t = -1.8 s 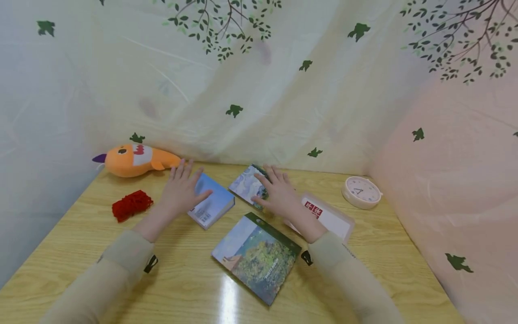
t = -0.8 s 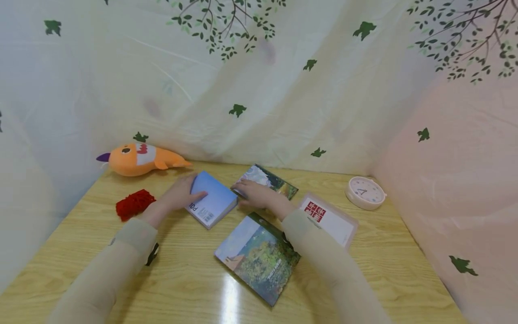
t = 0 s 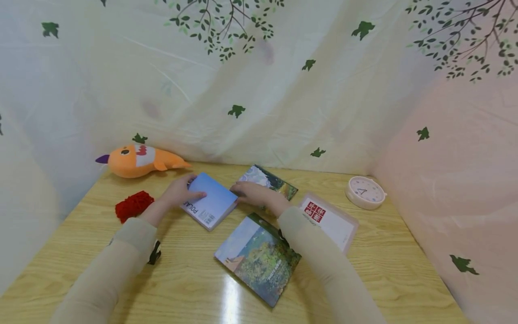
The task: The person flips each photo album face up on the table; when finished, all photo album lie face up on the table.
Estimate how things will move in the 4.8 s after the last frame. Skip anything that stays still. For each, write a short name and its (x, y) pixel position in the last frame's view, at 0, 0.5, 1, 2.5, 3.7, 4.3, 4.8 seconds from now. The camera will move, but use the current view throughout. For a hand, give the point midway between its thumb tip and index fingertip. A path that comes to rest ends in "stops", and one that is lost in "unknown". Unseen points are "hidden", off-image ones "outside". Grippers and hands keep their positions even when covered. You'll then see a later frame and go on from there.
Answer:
blue Polaroid photo album: (209, 201) (208, 200) (209, 197) (214, 185) (207, 196) (205, 202) (204, 208)
left hand: (202, 184) (202, 182) (201, 177) (198, 170) (192, 184) (192, 187) (191, 196)
right hand: (232, 196) (233, 194) (231, 188) (231, 185) (223, 200) (222, 206) (222, 211)

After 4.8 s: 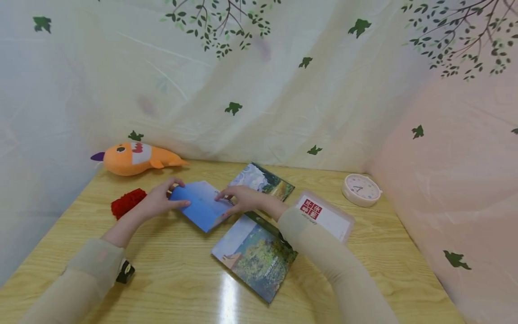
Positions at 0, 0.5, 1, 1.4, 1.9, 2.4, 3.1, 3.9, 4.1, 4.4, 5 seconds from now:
left hand: (188, 193) (186, 198) (186, 200) (190, 192) (209, 184) (235, 183) (244, 183) stops
right hand: (219, 208) (221, 208) (221, 208) (235, 201) (257, 197) (278, 192) (286, 186) (286, 186) (286, 185) (286, 184) (287, 181)

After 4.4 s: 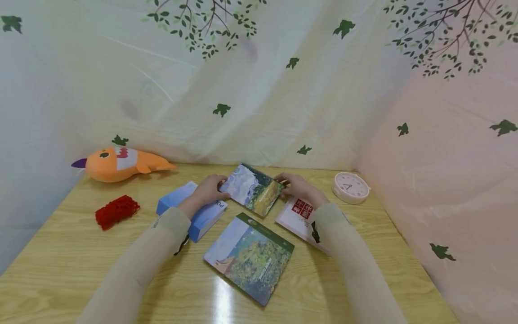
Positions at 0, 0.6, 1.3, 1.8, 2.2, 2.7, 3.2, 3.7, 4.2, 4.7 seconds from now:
photo album with wheat field and clouds painting: (253, 189) (252, 187) (252, 182) (251, 182) (254, 178) (256, 175) (254, 177) (250, 180) (243, 183) (238, 189)
left hand: (230, 186) (231, 185) (229, 175) (228, 171) (231, 165) (232, 166) (230, 166) (227, 165) (222, 172) (217, 174)
right hand: (277, 185) (278, 181) (277, 175) (274, 173) (278, 171) (279, 173) (274, 177) (269, 184) (262, 188) (256, 199)

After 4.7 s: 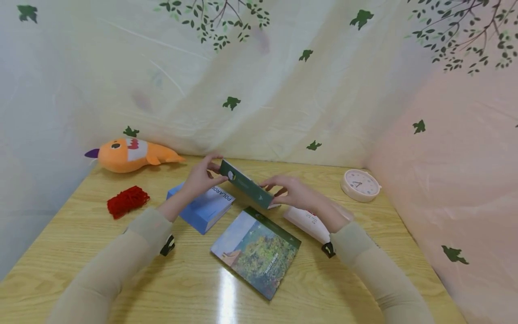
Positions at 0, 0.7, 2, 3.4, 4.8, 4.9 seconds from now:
left hand: (226, 168) (229, 174) (230, 182) (240, 203) (246, 225) (246, 225)
right hand: (265, 195) (269, 196) (266, 197) (280, 217) (289, 242) (290, 243)

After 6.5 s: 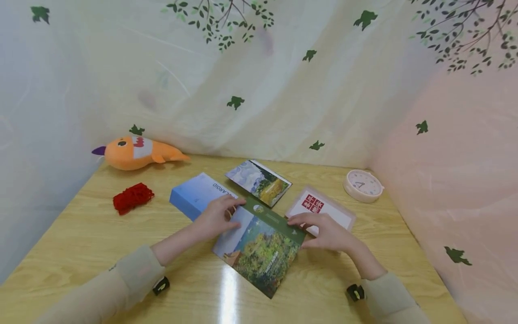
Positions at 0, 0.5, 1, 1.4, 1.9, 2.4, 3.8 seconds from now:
green photo album with garden painting: (261, 246) (262, 241) (265, 236) (270, 228) (276, 220) (277, 218) (262, 223)
left hand: (246, 214) (246, 210) (246, 205) (250, 200) (254, 196) (254, 196) (237, 198)
right hand: (294, 236) (295, 233) (296, 231) (299, 229) (303, 224) (301, 226) (285, 237)

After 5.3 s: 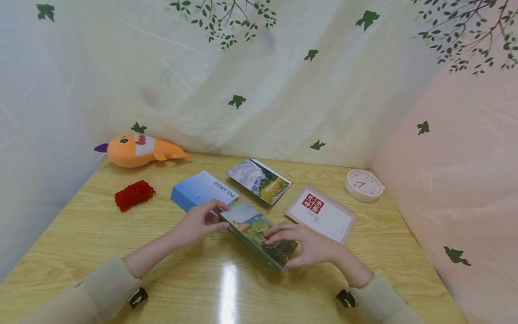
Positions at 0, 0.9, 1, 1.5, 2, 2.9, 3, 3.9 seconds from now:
left hand: (231, 219) (235, 231) (235, 231) (232, 230) (230, 233) (252, 217) (258, 216) (293, 231)
right hand: (274, 256) (275, 263) (273, 262) (268, 264) (265, 270) (298, 235) (302, 230) (329, 205)

